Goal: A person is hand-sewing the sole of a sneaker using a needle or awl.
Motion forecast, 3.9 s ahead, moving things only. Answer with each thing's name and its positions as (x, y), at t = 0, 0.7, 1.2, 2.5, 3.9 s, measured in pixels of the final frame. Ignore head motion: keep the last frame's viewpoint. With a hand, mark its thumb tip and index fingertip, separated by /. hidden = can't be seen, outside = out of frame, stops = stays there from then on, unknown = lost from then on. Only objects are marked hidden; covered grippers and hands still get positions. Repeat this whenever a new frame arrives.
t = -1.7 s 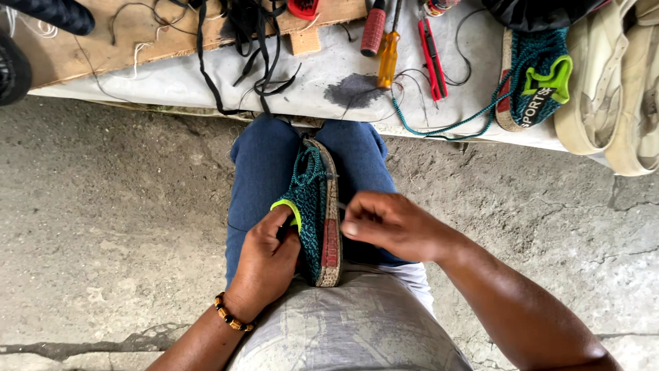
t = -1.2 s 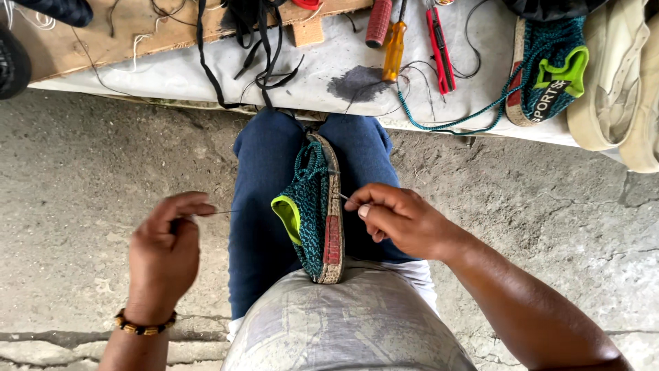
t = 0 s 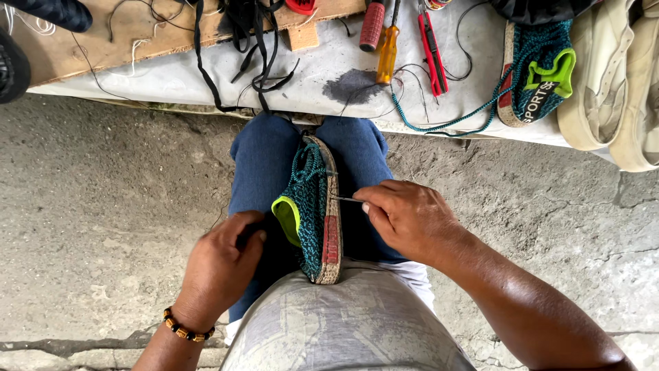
left hand: (260, 235)/(263, 219) (283, 240)/(279, 217) (280, 236)/(282, 219) (283, 239)/(282, 217) (314, 244)/(305, 243)
right hand: (370, 205)/(355, 196) (369, 214)/(358, 206) (372, 212)/(362, 203) (366, 211)/(355, 204) (360, 209)/(344, 189)

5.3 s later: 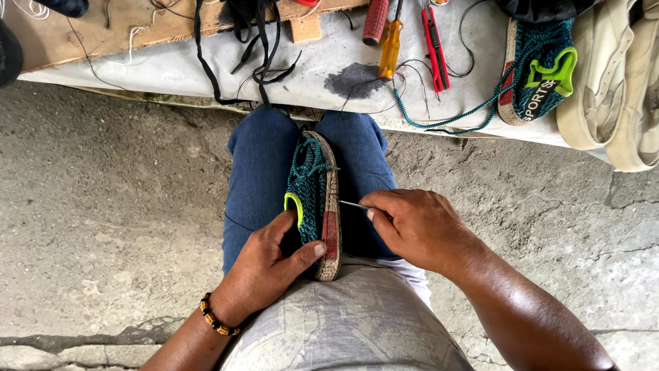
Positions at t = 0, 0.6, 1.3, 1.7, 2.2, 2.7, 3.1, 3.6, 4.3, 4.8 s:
sewing awl with wooden handle: (361, 207) (357, 195) (361, 198) (391, 185) (378, 196) (400, 220) (346, 190) (391, 195) (367, 212) (360, 210)
left hand: (321, 246)/(301, 243) (316, 248)/(300, 240) (266, 249)/(257, 260) (290, 238)/(299, 222) (304, 240)/(301, 232) (306, 240)/(303, 229) (290, 228)/(272, 233) (300, 238)/(287, 228) (334, 227)/(308, 231) (338, 226)/(313, 230)
right hand: (374, 213)/(362, 205) (367, 202)/(357, 192) (374, 208)/(361, 208) (384, 190)/(377, 161) (360, 200)/(356, 201) (385, 204)/(393, 218) (318, 203)/(350, 201) (362, 180)/(360, 178) (380, 222)/(359, 200) (383, 221)/(358, 202)

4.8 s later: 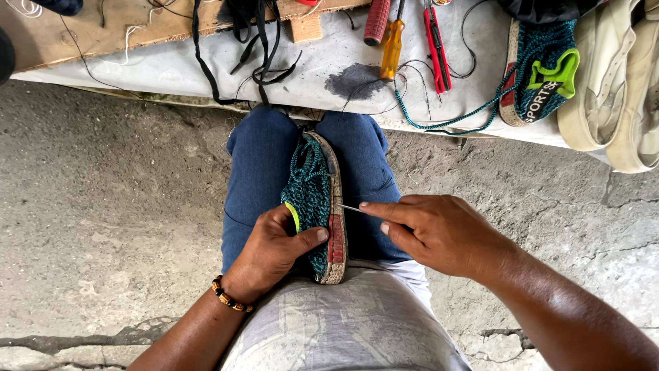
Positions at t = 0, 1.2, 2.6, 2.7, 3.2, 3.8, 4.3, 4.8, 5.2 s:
sewing awl with wooden handle: (364, 211) (349, 203) (362, 201) (372, 197) (410, 220) (360, 199) (365, 209) (368, 228) (378, 206)
left hand: (342, 227)/(316, 231) (309, 239)/(302, 219) (306, 222)/(312, 217) (307, 223)/(314, 220) (296, 228)/(301, 232) (220, 201)/(223, 180) (292, 214)/(298, 191) (342, 236)/(344, 203) (337, 214)/(337, 212)
right hand: (387, 222)/(362, 203) (365, 212)/(344, 197) (345, 207)/(369, 210) (348, 205)/(384, 208) (404, 216)/(397, 237) (374, 201)/(362, 196) (373, 210)/(364, 205) (377, 229)/(364, 226) (386, 221)/(369, 219)

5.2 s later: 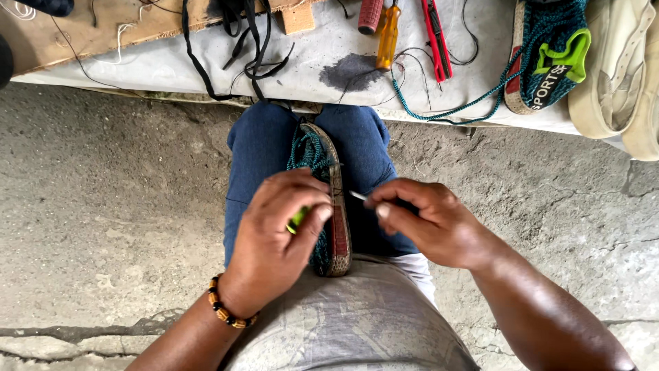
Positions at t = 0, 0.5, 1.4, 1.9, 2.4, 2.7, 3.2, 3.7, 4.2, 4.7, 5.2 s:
sewing awl with wooden handle: (373, 202) (370, 195) (365, 194) (364, 201) (379, 188) (362, 201) (363, 190) (381, 181) (365, 190) (367, 181) (369, 195)
left hand: (329, 211)/(329, 209) (295, 201)/(303, 192) (306, 205)/(311, 194) (329, 209)/(332, 190) (347, 198)/(343, 196) (334, 184)/(332, 182) (337, 185)/(336, 181) (339, 183)/(339, 183) (340, 185)/(337, 184) (338, 189)/(338, 188) (337, 191)/(337, 191)
right hand: (381, 217)/(364, 215) (378, 201)/(370, 192) (375, 199)/(365, 190) (373, 203)/(361, 197) (386, 193)/(372, 187) (373, 204)/(362, 198) (373, 195)/(359, 185) (388, 190)/(373, 184) (374, 194)/(364, 186) (383, 182)/(369, 176) (378, 193)/(363, 191)

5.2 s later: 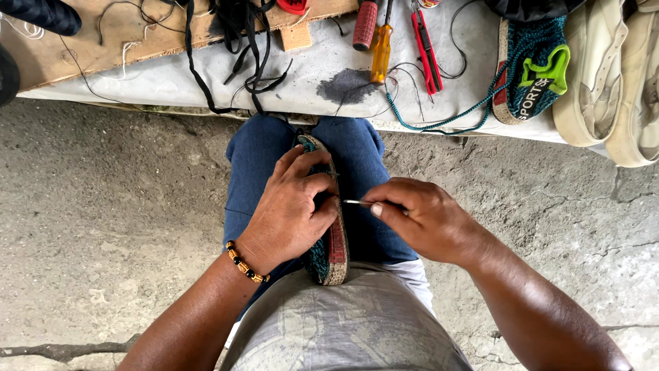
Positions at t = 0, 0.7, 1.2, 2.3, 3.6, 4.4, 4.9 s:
teal knit sneaker with lime collar: (323, 209) (323, 210) (319, 211) (312, 211) (307, 195) stops
sewing awl with wooden handle: (368, 203) (377, 190) (396, 213) (348, 206) hidden (373, 251) (366, 242)
red utility knife: (426, 52) (426, 52) (426, 52) (426, 52) (423, 41) (366, 225) (363, 213)
left hand: (337, 200)/(337, 200) (331, 198)/(331, 191) (287, 242)/(282, 224) (255, 224)/(229, 237) (323, 202)/(320, 160) (317, 238)/(308, 235) (311, 236)/(308, 230)
right hand: (377, 201)/(362, 199) (362, 191)/(359, 188) (383, 205)/(387, 208) (328, 234)/(366, 229) (424, 71)/(433, 42) (382, 244)/(358, 211) (378, 237)/(355, 203)

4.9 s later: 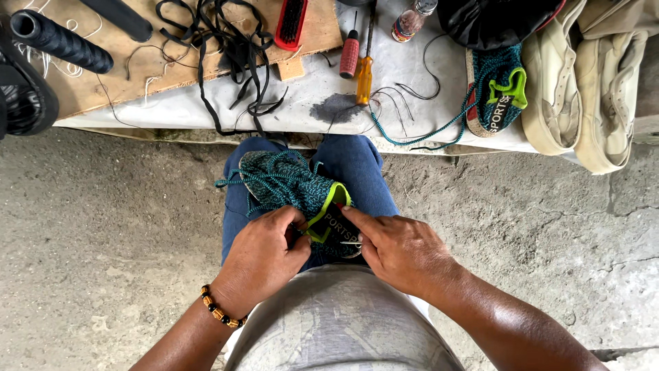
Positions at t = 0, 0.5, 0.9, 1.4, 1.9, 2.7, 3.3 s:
teal knit sneaker with lime collar: (303, 201) (301, 200) (301, 200) (299, 214) (295, 248) stops
sewing awl with wooden handle: (354, 243) (348, 236) (353, 238) hidden hidden (374, 274) (373, 271)
red utility knife: (348, 212) (346, 214) (343, 213) (393, 218) (368, 228) (334, 249) (338, 247)
left hand: (305, 240)/(301, 234) (305, 236)/(300, 233) (300, 194)/(299, 180) (320, 160)/(299, 165) (322, 218)/(287, 221) (323, 212)/(322, 212) (323, 214)/(322, 215)
right hand: (366, 238)/(344, 208) (362, 236)/(342, 206) (362, 238)/(340, 209) (403, 236)/(390, 202) (387, 245)/(374, 213) (362, 268)/(344, 241) (365, 264)/(346, 237)

